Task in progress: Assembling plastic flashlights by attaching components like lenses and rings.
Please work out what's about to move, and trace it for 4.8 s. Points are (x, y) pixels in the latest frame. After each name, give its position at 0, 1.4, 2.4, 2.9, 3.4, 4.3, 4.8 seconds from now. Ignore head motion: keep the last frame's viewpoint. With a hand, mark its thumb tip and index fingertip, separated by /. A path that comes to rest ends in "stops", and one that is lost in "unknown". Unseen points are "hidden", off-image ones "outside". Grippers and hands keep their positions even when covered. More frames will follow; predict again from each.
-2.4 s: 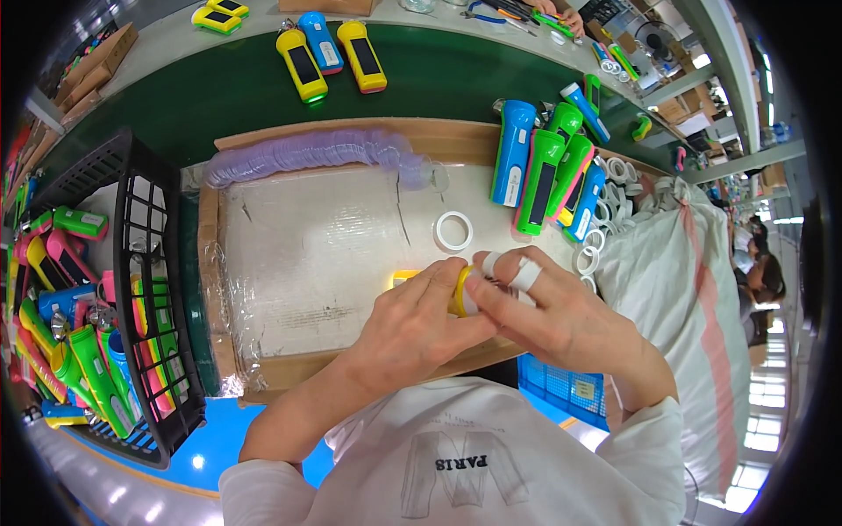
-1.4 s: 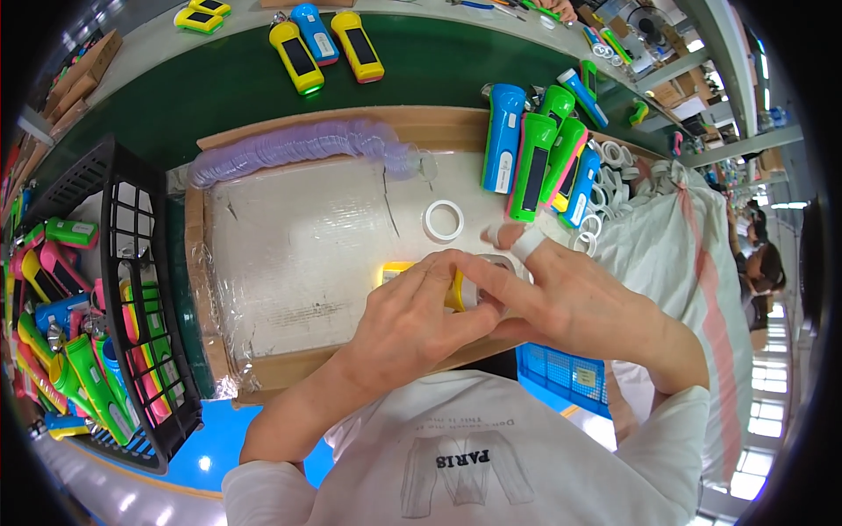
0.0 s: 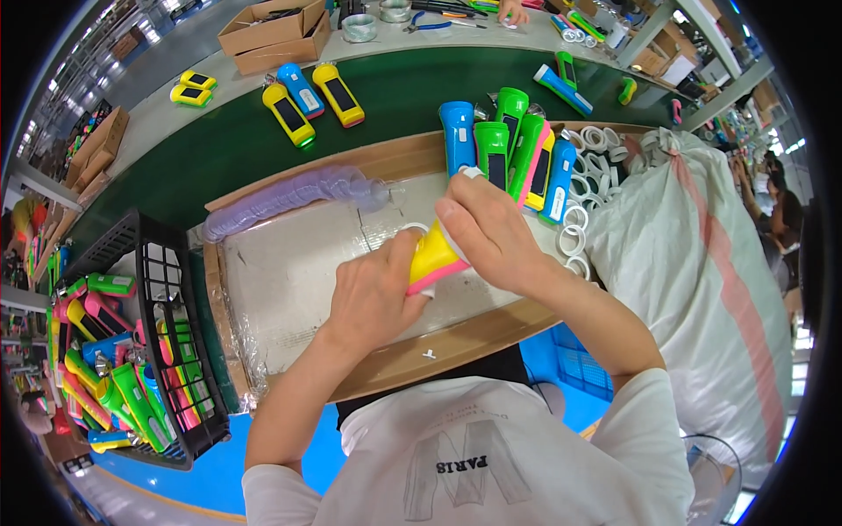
yellow and pink flashlight: (428, 263) (450, 376) (427, 418) (397, 274) (366, 277) stops
white plastic ring: (451, 234) (487, 337) (464, 403) (417, 249) (399, 263) (400, 258) (400, 268)
left hand: (419, 291)/(413, 246) (454, 419)/(484, 345) (418, 455)/(473, 396) (416, 315)/(415, 250) (402, 308)/(374, 237) (398, 307)/(374, 239) (397, 308)/(375, 246)
right hand: (442, 213)/(452, 214) (494, 344)/(489, 326) (468, 409)/(453, 380) (429, 272)/(420, 257) (404, 294)/(391, 272) (410, 295)/(393, 266) (416, 297)/(391, 274)

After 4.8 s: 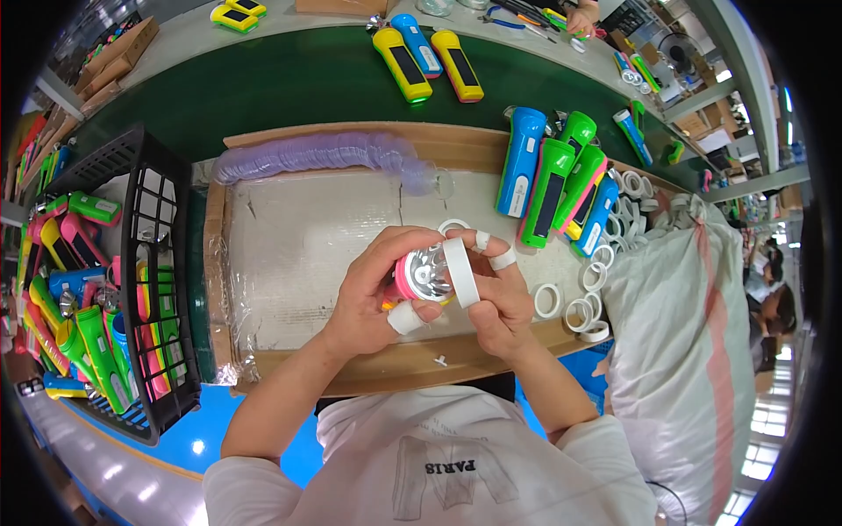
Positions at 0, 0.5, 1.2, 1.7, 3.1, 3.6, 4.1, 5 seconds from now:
yellow and pink flashlight: (418, 277) (412, 276) (416, 276) (416, 275) (427, 288) (402, 305) (423, 295) (445, 284)
white plastic ring: (460, 272) (453, 274) (449, 269) (446, 273) (441, 287) (453, 308) (447, 282) (472, 290)
left hand: (442, 314)/(438, 241) (441, 309)/(437, 235) (442, 307)/(437, 231) (424, 305)/(454, 278) (454, 315)/(475, 295) (468, 342)/(475, 319) (454, 322)/(469, 314) (458, 302)/(478, 290)
right hand: (473, 308)/(447, 276) (445, 322)/(450, 275) (433, 317)/(458, 268) (432, 319)/(463, 272) (480, 326)/(468, 252) (487, 341)/(479, 274) (500, 317)/(458, 281) (479, 310)/(480, 252)

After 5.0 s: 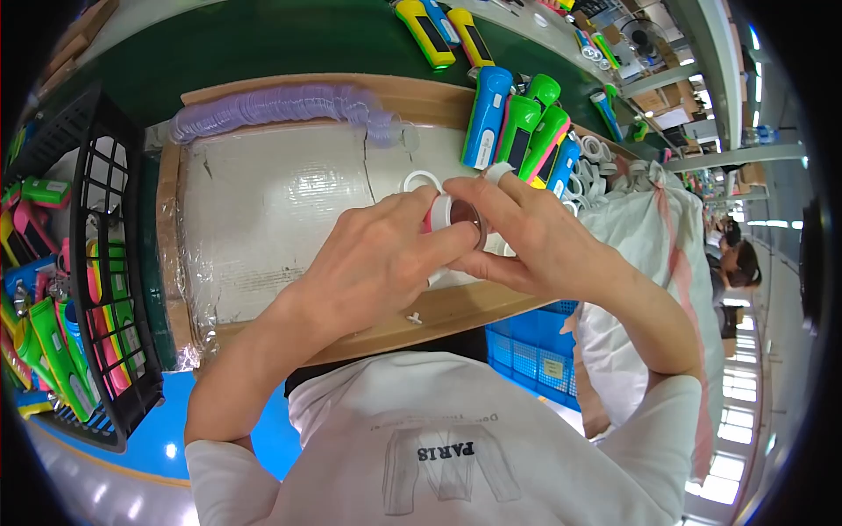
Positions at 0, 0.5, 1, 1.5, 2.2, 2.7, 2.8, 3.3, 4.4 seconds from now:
yellow and pink flashlight: (429, 218) (426, 230) (429, 143) outside stops
white plastic ring: (458, 221) (451, 179) (456, 101) (427, 37) outside stops
yellow and green flashlight: (425, 34) (425, 34) (425, 34) (425, 34) (425, 34) (425, 34) (425, 34) (425, 34) (408, 48)
blue and pink flashlight: (442, 21) (442, 21) (442, 21) (442, 21) (412, 16) (403, 34) (424, 34) (460, 94) (445, 115)
yellow flashlight with solar panel: (471, 39) (471, 39) (471, 39) (471, 39) (493, 40) (474, 29) (495, 25) (512, 115) (508, 233)
blue and green flashlight: (487, 118) (487, 118) (487, 118) (487, 118) (487, 118) (456, 111) (466, 111) hidden (478, 130)
green and pink flashlight: (517, 135) (517, 135) (517, 135) (522, 130) (515, 128) (492, 136) (500, 137) (508, 156) (508, 156)
left hand: (434, 248)/(457, 231) (440, 249)/(427, 215) (419, 156)/(411, 155) (424, 37)/(421, 13) (454, 71)/(450, 57) (428, 45)/(426, 28) (430, 35)/(436, 20) (474, 162)/(516, 122) (399, 61)/(400, 45)
right hand: (458, 253)/(457, 191) (432, 155)/(434, 156) (491, 109)/(457, 132) (497, 160)/(503, 152) (486, 173)/(495, 160) (450, 177)/(447, 157) (456, 175)/(451, 155) (475, 228)/(476, 217) (413, 229)/(426, 216)

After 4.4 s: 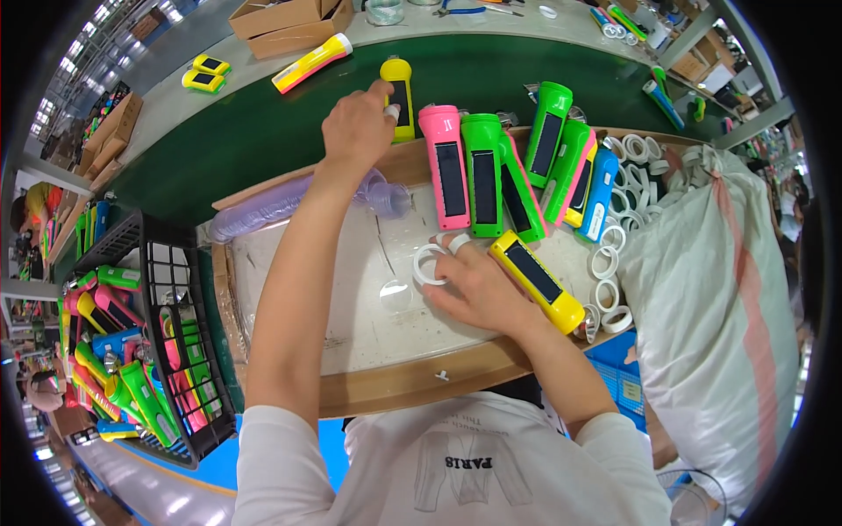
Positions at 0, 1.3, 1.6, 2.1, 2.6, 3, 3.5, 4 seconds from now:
yellow and green flashlight: (399, 99) (373, 313) (372, 318) (358, 323) (357, 318) (365, 324) (357, 321) (332, 316)
white plastic ring: (432, 264) hidden (429, 293) (429, 293) (429, 293) (429, 293) (460, 273) (469, 278)
left hand: (390, 119)/(387, 101) (403, 342)/(383, 267) (402, 351)/(377, 270) (389, 352)/(360, 288) (378, 344)/(348, 307) (391, 350)/(357, 315) (378, 345)/(340, 310) (347, 339)/(317, 295)
right hand: (431, 293)/(442, 279) (408, 320)/(371, 312) (423, 342)/(389, 331) (406, 336)/(381, 322) (400, 354)/(388, 329) (417, 353)/(393, 338) (443, 303)/(439, 274) (403, 302)/(400, 290)

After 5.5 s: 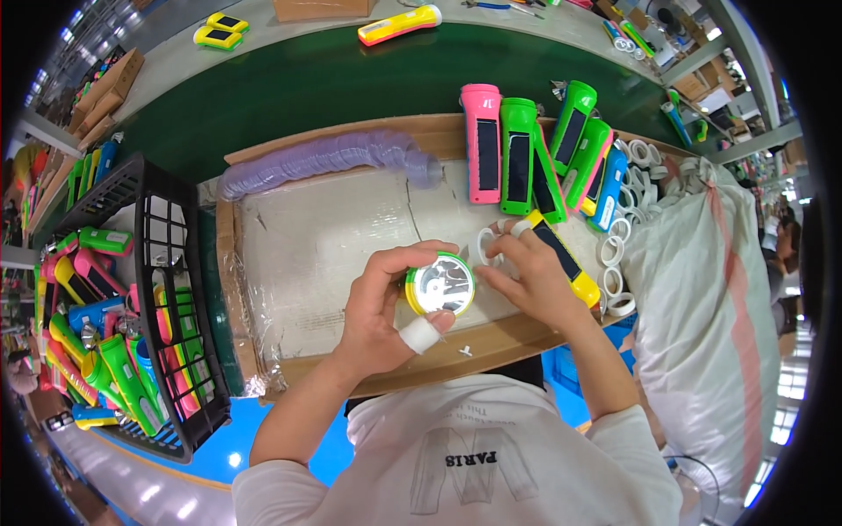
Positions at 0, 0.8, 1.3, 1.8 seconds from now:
yellow and green flashlight: (437, 284) (413, 283) (430, 284) (426, 306)
white plastic ring: (495, 246) (448, 280) (459, 287) (459, 308)
clear plastic lens: (443, 284) (453, 279) (470, 283) hidden
left hand: (450, 316)/(428, 255) (428, 310)/(456, 281) (443, 323)/(464, 300) (466, 344)/(462, 336)
right hand: (489, 273)/(496, 252) (440, 333)/(462, 274) (450, 338)/(470, 279) (479, 354)/(447, 307)

